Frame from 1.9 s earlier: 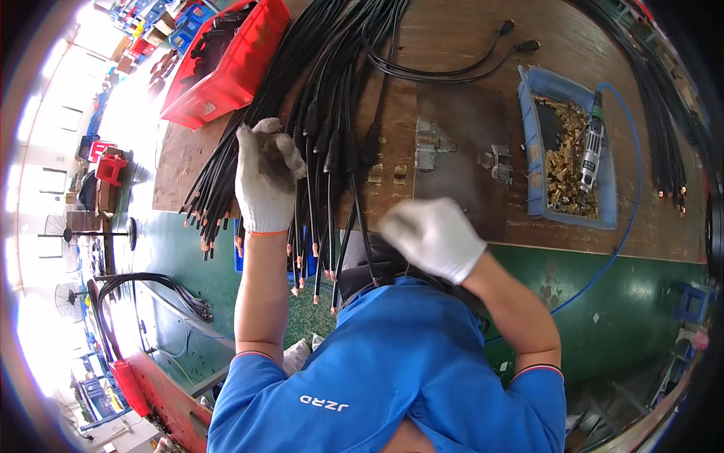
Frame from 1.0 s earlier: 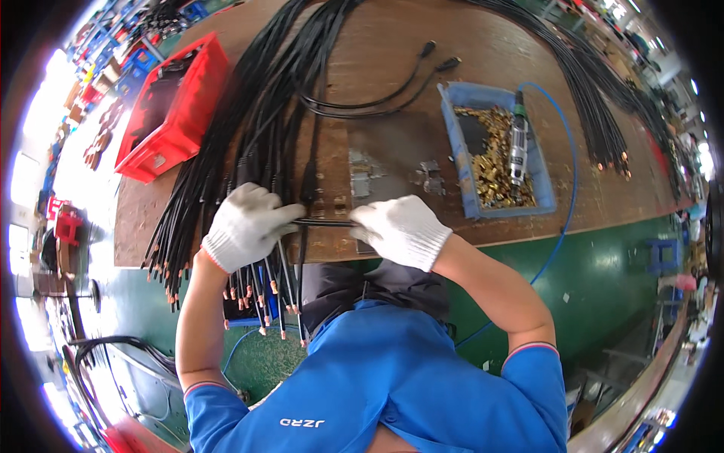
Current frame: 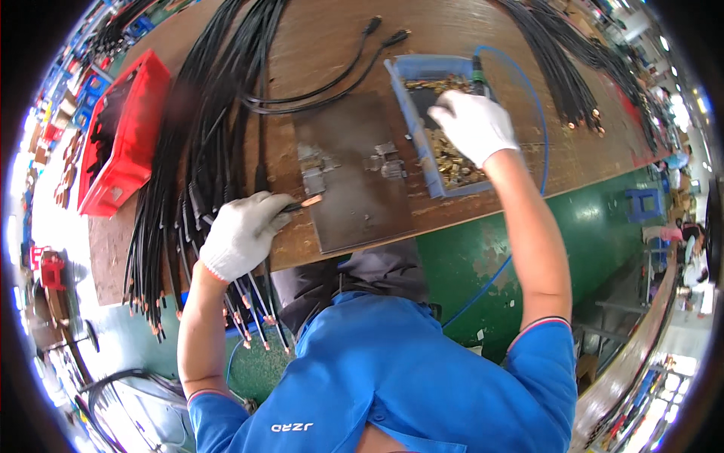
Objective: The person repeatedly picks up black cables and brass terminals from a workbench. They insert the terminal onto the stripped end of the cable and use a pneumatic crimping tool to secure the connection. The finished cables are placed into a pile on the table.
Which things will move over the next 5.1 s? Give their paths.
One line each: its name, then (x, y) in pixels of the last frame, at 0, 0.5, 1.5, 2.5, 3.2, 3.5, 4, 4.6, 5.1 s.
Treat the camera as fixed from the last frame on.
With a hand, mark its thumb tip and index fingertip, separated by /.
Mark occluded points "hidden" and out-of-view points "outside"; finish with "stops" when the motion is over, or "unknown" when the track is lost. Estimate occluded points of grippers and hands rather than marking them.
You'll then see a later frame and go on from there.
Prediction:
pneumatic tool with blue hose: (478, 82) (478, 82) (478, 82) (478, 82) (478, 82) (478, 82) (478, 82) (478, 82) (500, 94)
brass terminal: hidden hidden (331, 175) (339, 190) (323, 175) (311, 163) (313, 166) (323, 165) (321, 162)
left hand: (286, 219)/(290, 203) (297, 219)/(314, 191) (287, 209)/(308, 171) (295, 221)/(319, 186) (303, 190)/(305, 176) (296, 177)/(297, 166) (296, 177)/(297, 169) (301, 177)/(302, 168) (301, 171)/(301, 164)
right hand: (437, 110)/(447, 113) (449, 110)/(451, 101) (346, 175)/(331, 163) (348, 186)/(337, 179) (331, 179)/(326, 169) (320, 167)/(317, 154) (320, 159)/(321, 150) (423, 98)/(433, 86) (491, 97)/(503, 81)

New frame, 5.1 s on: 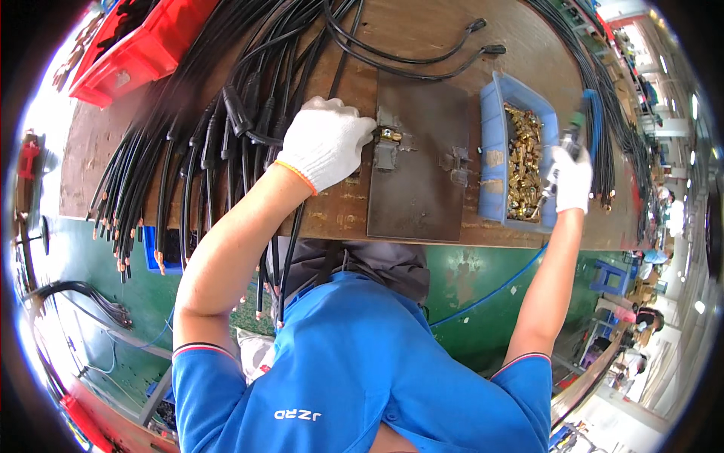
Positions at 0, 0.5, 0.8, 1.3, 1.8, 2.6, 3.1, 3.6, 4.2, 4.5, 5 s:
pneumatic tool with blue hose: (566, 153) (534, 94) (481, 81) (451, 75) (450, 85) (554, 149) (544, 150) stops
black cable with rubber sleeve: (236, 111) (230, 111) (232, 112) (231, 114) (232, 113) (235, 122) (242, 121) (247, 120) (249, 118) (273, 134) (349, 164)
brass terminal: (389, 135) (387, 136) (389, 138) (389, 138) (389, 138) (391, 160) (407, 157) (414, 168) (420, 166) (454, 139) (460, 182)
left hand: (363, 135)/(364, 126) (361, 137)/(362, 128) (362, 138)/(365, 128) (361, 137)/(363, 128) (361, 136)/(359, 131) (368, 163)/(363, 151) (379, 164)/(377, 149) (373, 178)/(386, 156) (370, 184)/(380, 151) (247, 146)/(264, 99) (336, 184)/(344, 139)
right hand: (554, 148)/(566, 138) (536, 79)/(525, 60) (454, 74)/(459, 54) (400, 90)/(408, 64) (394, 92)/(405, 74) (547, 130)/(551, 133) (472, 139)/(467, 123) (423, 162)/(408, 157) (436, 159)/(417, 151) (471, 130)/(452, 125) (465, 193)/(459, 167)

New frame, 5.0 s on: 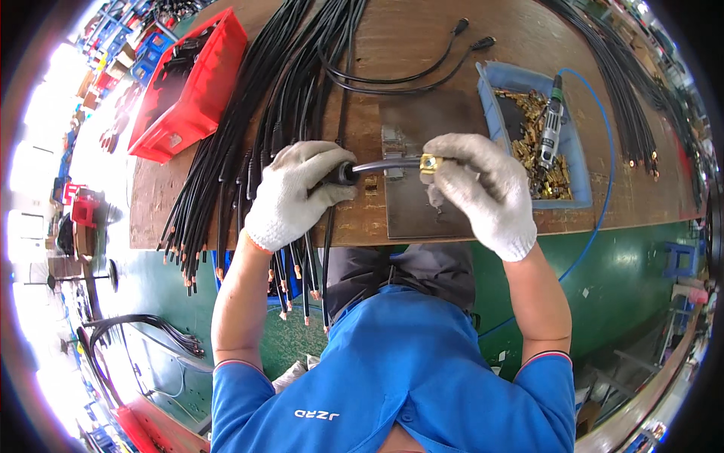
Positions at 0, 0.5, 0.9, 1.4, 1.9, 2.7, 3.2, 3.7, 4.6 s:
black cable with rubber sleeve: (343, 173) (359, 200) (370, 202) (382, 202) (383, 206) (360, 203) (383, 174) (308, 74) (322, 67)
brass terminal: (430, 164) (410, 203) (404, 202) (408, 198) (410, 202) (397, 201) (414, 174) (400, 107) hidden
left hand: (347, 194)/(345, 157) (374, 216)/(373, 182) (380, 218)/(382, 183) (382, 215)/(385, 182) (377, 219)/(388, 186) (384, 215)/(381, 182) (376, 196)/(395, 139) (349, 39)/(385, 53) (390, 80)/(397, 82)
right hand: (436, 172)/(428, 152) (419, 217)/(421, 193) (415, 215)/(417, 197) (419, 210)/(420, 195) (418, 214)/(420, 195) (407, 216)/(411, 199) (403, 175)/(398, 156) (423, 91)/(412, 92) (390, 72)/(375, 80)

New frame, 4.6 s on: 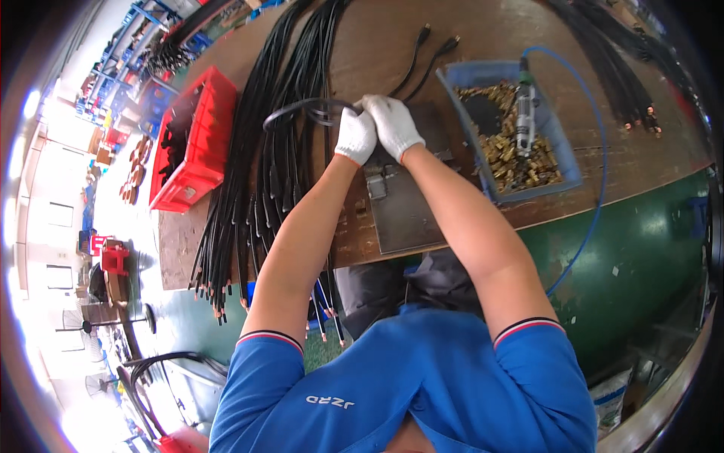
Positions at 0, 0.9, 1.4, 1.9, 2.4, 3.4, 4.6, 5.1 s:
black cable with rubber sleeve: (311, 105) (332, 199) (374, 111) stops
black cable with rubber sleeve: (330, 188) (330, 188) (330, 188) (331, 189) (283, 184) (264, 185) stops
left hand: (371, 107)/(379, 106) (343, 165)/(381, 170) (238, 220)/(268, 201) (324, 250)/(323, 240) (295, 250)/(306, 234) (355, 232)/(358, 218) (350, 234)/(351, 220) (341, 235)/(346, 215)
right hand: (365, 102)/(356, 111) (364, 228)/(364, 198) (366, 216)/(363, 222) (328, 286)/(341, 287) (328, 258)/(338, 248) (382, 231)/(399, 223) (388, 225)/(389, 235) (376, 191)/(384, 232)

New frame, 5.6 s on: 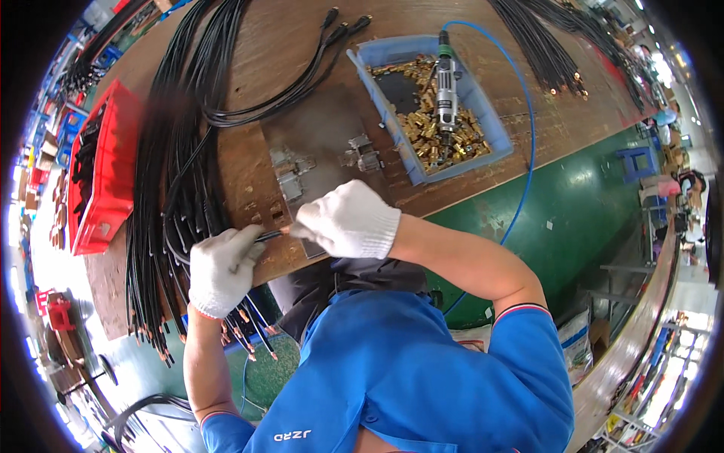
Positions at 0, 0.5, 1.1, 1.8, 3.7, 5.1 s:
brass terminal: hidden hidden hidden (305, 187) (294, 189) (286, 169)
left hand: (258, 248)/(258, 232) (267, 226)/(273, 207) (268, 229)/(282, 201) (263, 225)/(276, 195) (275, 208)/(275, 192) (278, 183)/(277, 173)
right hand: (304, 231)/(320, 224) (417, 134)/(401, 112) (423, 127)/(408, 105) (320, 173)/(302, 170) (299, 180)/(293, 179) (293, 164)/(292, 154)

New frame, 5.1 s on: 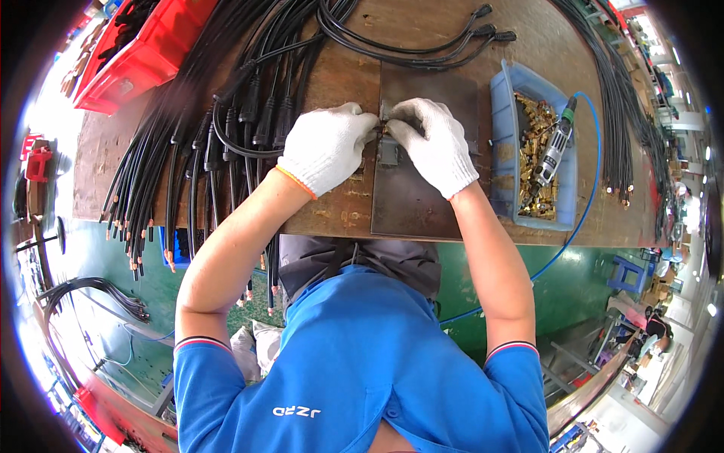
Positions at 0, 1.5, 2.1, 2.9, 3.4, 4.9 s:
pneumatic tool with blue hose: (557, 143) (494, 79) (448, 71) (565, 102) (557, 148) (569, 162)
black cable with rubber sleeve: (230, 88) (232, 88) (231, 86) (225, 92) (230, 94) (266, 106)
brass terminal: (382, 126) (394, 131) (391, 131) (386, 125) (397, 169) (496, 127)
left hand: (366, 135)/(369, 123) (367, 135)/(374, 123) (362, 136)/(374, 122) (360, 128)/(362, 118) (365, 174)/(365, 159) (237, 143)/(245, 97)
right hand: (395, 125)/(396, 115) (458, 64)/(467, 47) (387, 90)/(396, 64) (562, 71)/(573, 62) (551, 133)/(564, 133) (517, 117)/(487, 112)

